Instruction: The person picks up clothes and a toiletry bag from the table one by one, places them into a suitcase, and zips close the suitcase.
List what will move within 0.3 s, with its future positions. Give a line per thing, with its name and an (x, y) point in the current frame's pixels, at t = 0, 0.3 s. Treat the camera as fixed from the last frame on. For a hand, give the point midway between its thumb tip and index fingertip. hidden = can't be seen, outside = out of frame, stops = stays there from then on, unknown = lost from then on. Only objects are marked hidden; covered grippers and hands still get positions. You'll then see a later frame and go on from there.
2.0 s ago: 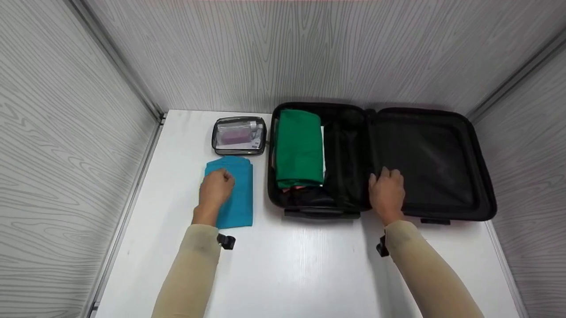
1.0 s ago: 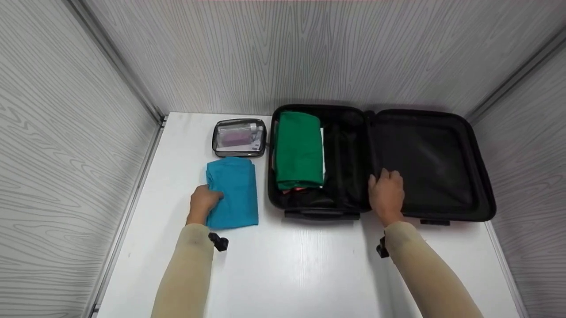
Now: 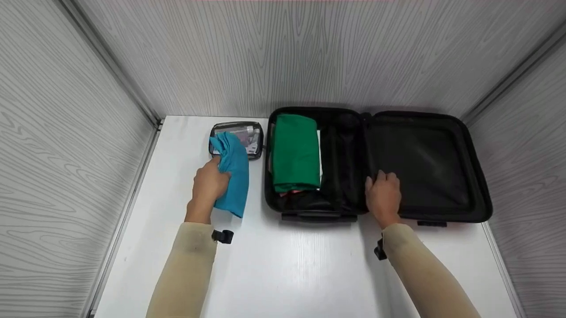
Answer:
folded turquoise garment: (233, 174) (247, 156)
left hand: (220, 159) (236, 143)

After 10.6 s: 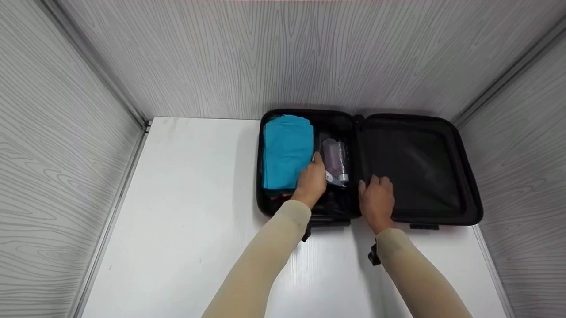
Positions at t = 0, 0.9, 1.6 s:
left hand: (315, 159) (314, 180) (282, 174)

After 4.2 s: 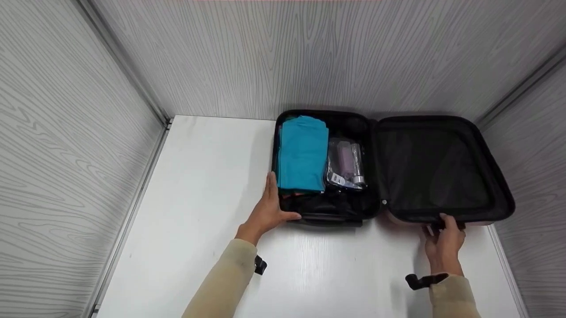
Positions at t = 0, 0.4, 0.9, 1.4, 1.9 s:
rose-gold suitcase with black lining: (389, 168) (396, 164) (399, 160) (399, 158) (397, 154)
right hand: (441, 208) (445, 201) (450, 197) (453, 195) (455, 189)

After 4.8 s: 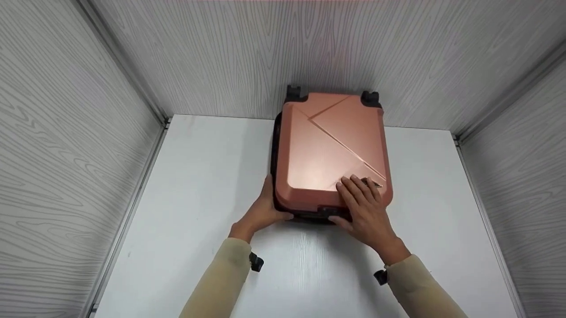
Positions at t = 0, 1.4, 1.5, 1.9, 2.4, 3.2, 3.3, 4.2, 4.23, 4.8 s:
left hand: (279, 187) (269, 169) (270, 168) (272, 168) (273, 168) (309, 186) stops
right hand: (332, 194) (371, 170) (372, 170) (374, 167) (375, 168) (385, 182) (382, 185) (381, 201) (381, 201) (385, 206)

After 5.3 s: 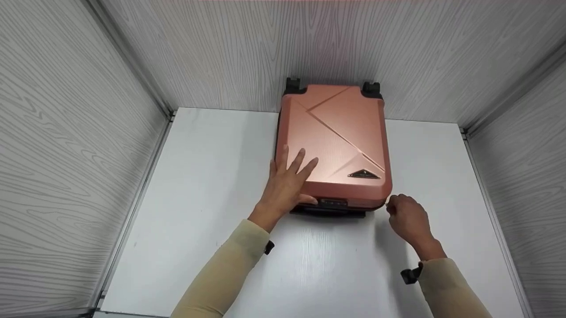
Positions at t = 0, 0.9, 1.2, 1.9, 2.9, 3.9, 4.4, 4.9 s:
right hand: (387, 205) (377, 213) (374, 213) (373, 212) (366, 214) (366, 210) (363, 215) (356, 213)

